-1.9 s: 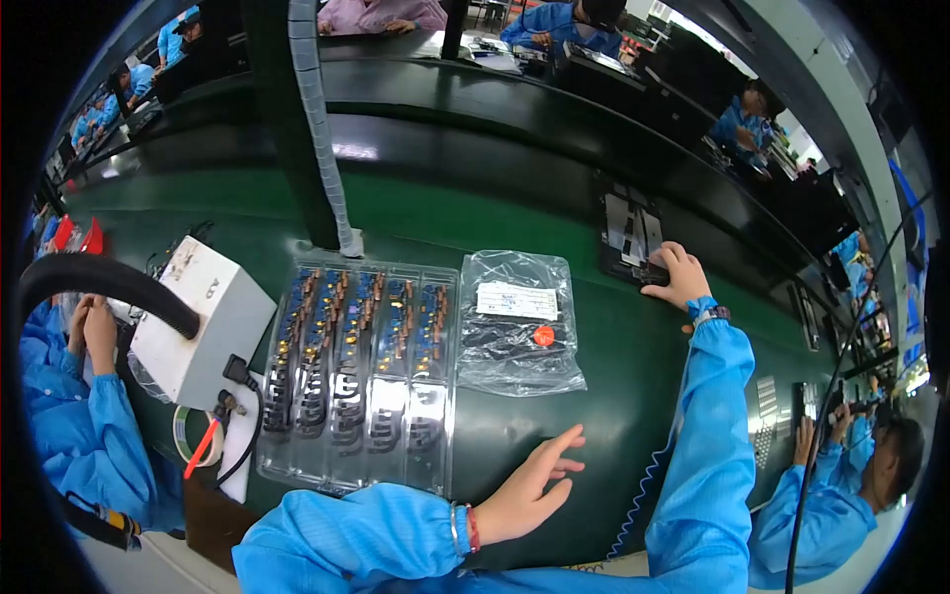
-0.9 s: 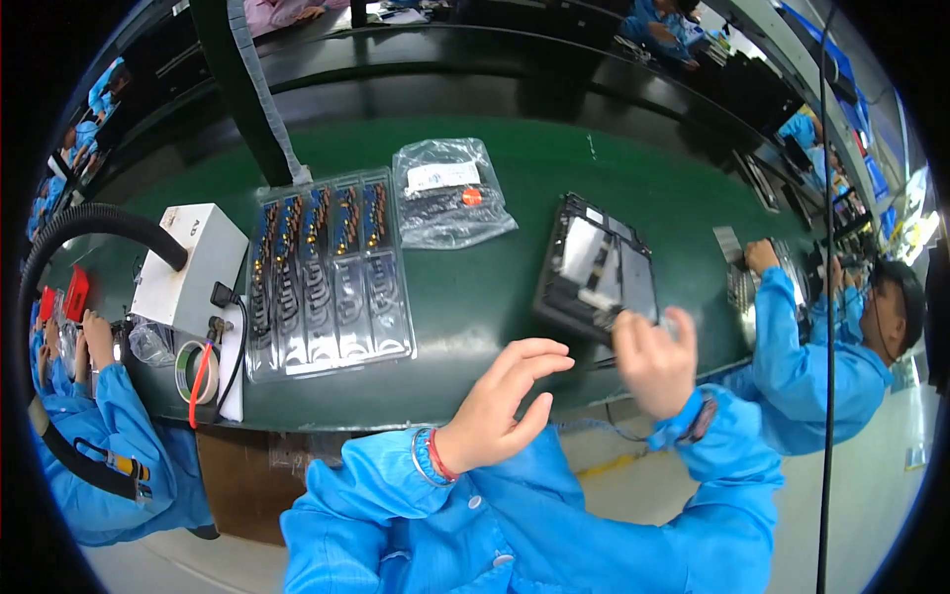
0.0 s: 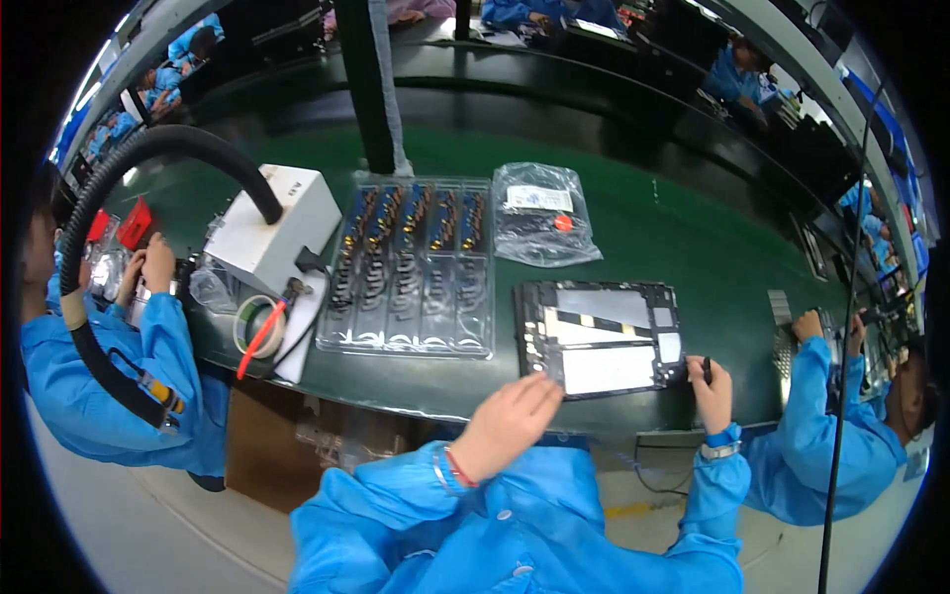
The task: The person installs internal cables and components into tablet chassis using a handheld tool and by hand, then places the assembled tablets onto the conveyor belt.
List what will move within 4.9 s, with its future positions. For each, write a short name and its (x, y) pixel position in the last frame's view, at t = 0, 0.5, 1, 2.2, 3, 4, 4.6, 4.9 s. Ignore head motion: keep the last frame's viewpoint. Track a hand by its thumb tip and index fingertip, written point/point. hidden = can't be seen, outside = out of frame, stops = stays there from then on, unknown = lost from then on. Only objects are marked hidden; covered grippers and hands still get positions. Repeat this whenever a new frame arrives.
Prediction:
black tablet chassis: (600, 339) (577, 334) stops
black tweezers: (707, 370) (681, 291) (587, 236) (598, 241) (594, 250) (420, 359) (241, 401) hidden
small black component: hidden hidden hidden hidden hidden (399, 366) (226, 407) (219, 412)
left hand: (540, 416)/(556, 390) (553, 295)/(533, 270) (553, 279)/(531, 271) (549, 280)/(538, 266) (548, 280)/(535, 270) (328, 354)/(344, 324) (218, 418)/(204, 396) (206, 423)/(202, 405)
right hand: (691, 362)/(689, 362) (688, 264)/(663, 275) (567, 241)/(565, 226) (576, 245)/(574, 236) (571, 255)/(567, 242) (431, 353)/(401, 352) (243, 387)/(225, 395) (230, 399)/(217, 408)

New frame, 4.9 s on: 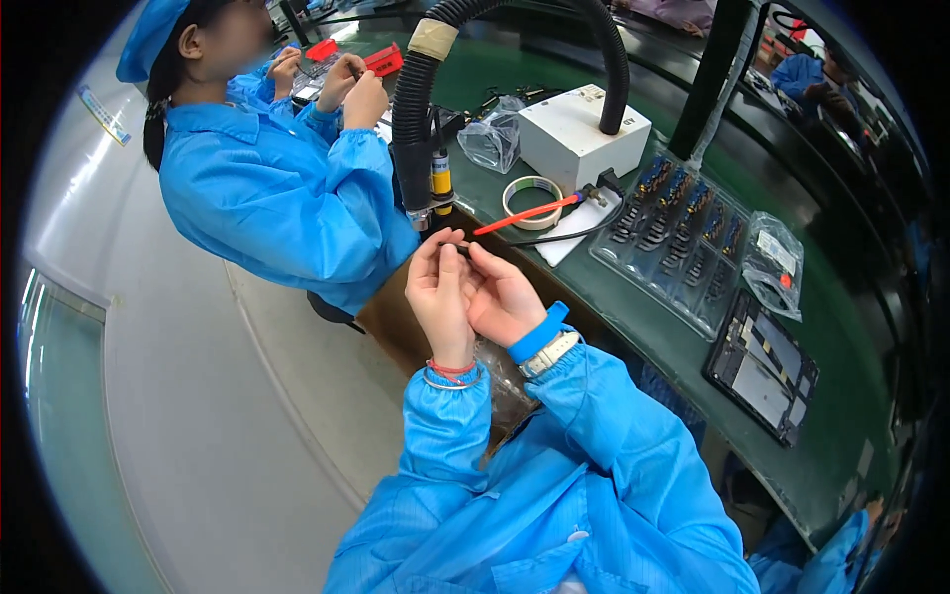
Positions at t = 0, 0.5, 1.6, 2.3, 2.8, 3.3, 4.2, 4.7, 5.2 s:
black tweezers: hidden hidden (826, 341) (803, 349) (808, 353) (821, 350) (802, 421) (798, 363) (801, 363)
small black component: (462, 247) (436, 243) (792, 322) (773, 327) (780, 334) hidden hidden hidden hidden
black flex cable with blue end: hidden hidden hidden hidden hidden hidden hidden (742, 223) (783, 305)
left hand: (445, 247)/(447, 230) (419, 240)/(426, 227) (770, 336)/(775, 323) (768, 341)/(785, 329) (769, 342)/(780, 324) (768, 340)/(780, 324) (677, 201)/(680, 201) (744, 226)/(746, 212) (745, 357)/(763, 353)
right hand: (480, 243)/(460, 242) (452, 238)/(439, 241) (814, 332)/(811, 324) (790, 345)/(790, 337) (793, 345)/(794, 339) (806, 339)/(804, 336) (792, 395)/(796, 379) (775, 337)/(764, 321) (771, 336)/(766, 327)

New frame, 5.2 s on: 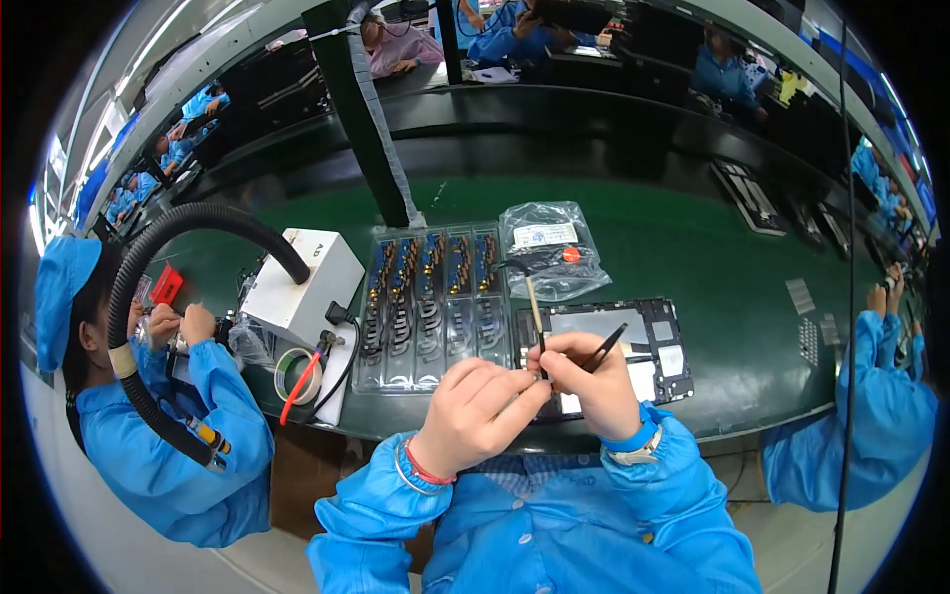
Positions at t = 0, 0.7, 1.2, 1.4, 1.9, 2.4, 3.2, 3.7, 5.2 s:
black tweezers: (603, 350) (595, 424) (581, 444) (556, 455) (564, 451) (543, 481) (612, 437) (585, 477) (614, 333)
black flex cable with blue end: (536, 315) (539, 353) (545, 362) (511, 376) (507, 415) (490, 451) (548, 409) (531, 417) (597, 304)
left hand: (530, 396)/(539, 386) (521, 380)/(524, 370) (515, 396)/(526, 376) (485, 398)/(496, 387) (345, 485)/(343, 481) (467, 433)/(462, 396) (539, 420)/(535, 408) (511, 416)/(519, 408) (596, 316)/(590, 265)
right hand: (542, 358)/(531, 352) (552, 400)/(543, 363) (547, 408)/(540, 377) (535, 420)/(524, 392) (540, 460)/(525, 428) (521, 490)/(502, 464) (551, 417)/(555, 404) (533, 436)/(536, 419) (615, 317)/(608, 305)

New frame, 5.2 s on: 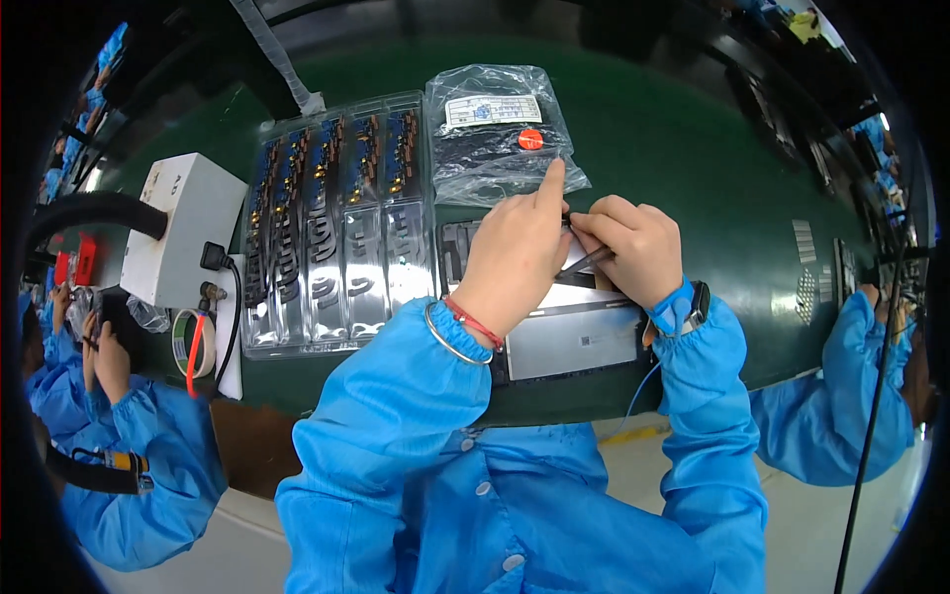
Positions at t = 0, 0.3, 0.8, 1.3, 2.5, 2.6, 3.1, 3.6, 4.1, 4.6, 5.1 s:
black tablet chassis: (561, 301) (561, 301) (561, 301) (561, 301) (561, 301) (561, 301) (561, 301) (545, 304) (557, 329) (574, 299) (655, 393)
black tweezers: (588, 261) (584, 271) (652, 245) (684, 235) (659, 216) (658, 214) (664, 238) (576, 263) (585, 284) (695, 258) (646, 249)
black flex cable with blue end: (567, 220) (568, 222) (605, 219) (621, 225) (617, 219) (617, 220) (542, 235) (542, 235) (542, 235) hidden hidden
left hand: (564, 236)/(560, 164) (559, 239)/(554, 169) (556, 238)/(582, 192) (552, 259)/(572, 224) (564, 260)/(570, 254) (573, 261)/(575, 256) (516, 320)/(547, 268) (544, 422)/(573, 387) (533, 421)/(565, 398) (629, 427)/(632, 383) (614, 442)/(679, 426)
right hand: (590, 238)/(581, 222) (594, 242)/(582, 223) (633, 223)/(626, 206) (667, 246)/(670, 225) (654, 234)/(655, 214) (654, 235)/(656, 214) (668, 226)/(655, 196) (597, 251)/(573, 220) (614, 280)/(589, 245) (688, 248)/(675, 203) (686, 98)/(670, 44)

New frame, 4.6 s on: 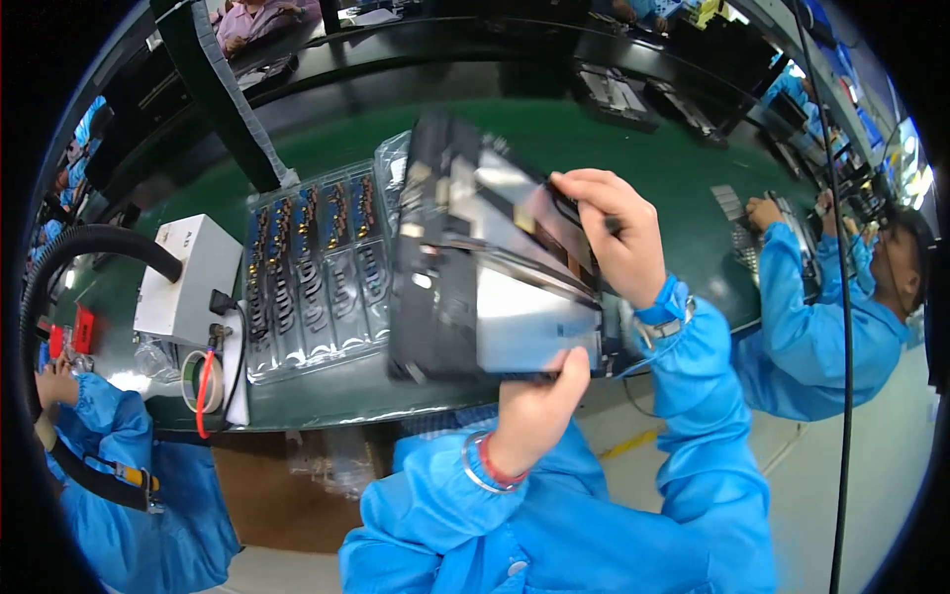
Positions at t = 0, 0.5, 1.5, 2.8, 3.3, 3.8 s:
black tablet chassis: (497, 260) (566, 297) (497, 288) (532, 120) (410, 92) (390, 96)
black tweezers: (591, 217) (560, 228) (516, 246) hidden (503, 71) (456, 104)
left hand: (581, 364)/(572, 327) (568, 372)/(611, 335) (551, 310)/(552, 293) (518, 380)/(535, 354) (560, 389)/(574, 374) (555, 387)/(570, 374)
right hand: (584, 212)/(559, 181) (550, 108)/(529, 75) (530, 245)/(510, 220) (663, 165)/(645, 158) (481, 80)/(483, 87) (451, 94)/(457, 102)

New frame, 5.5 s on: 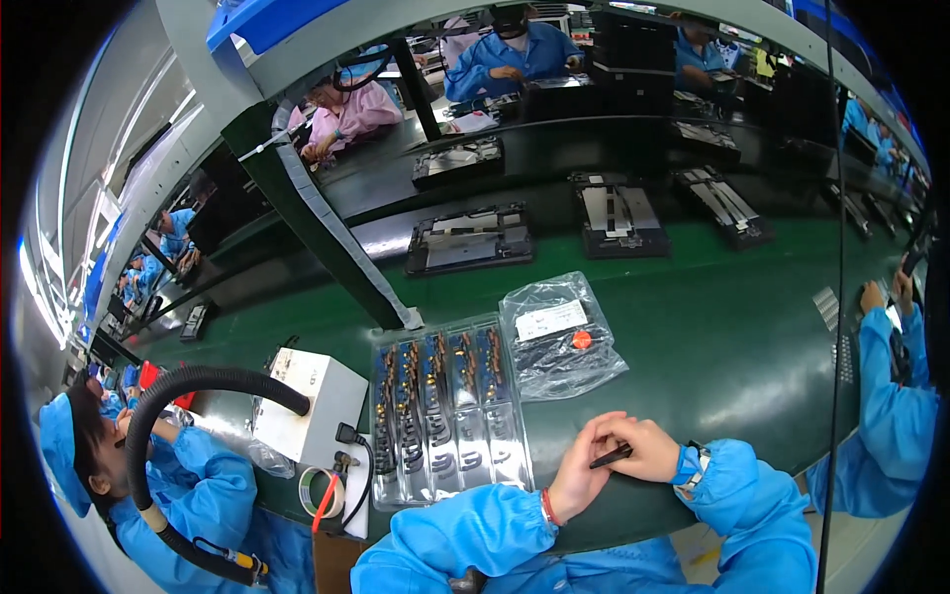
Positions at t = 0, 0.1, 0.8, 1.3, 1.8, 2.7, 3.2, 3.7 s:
right hand: (606, 458)/(592, 434) (606, 458)/(593, 435) (608, 458)/(604, 445) stops

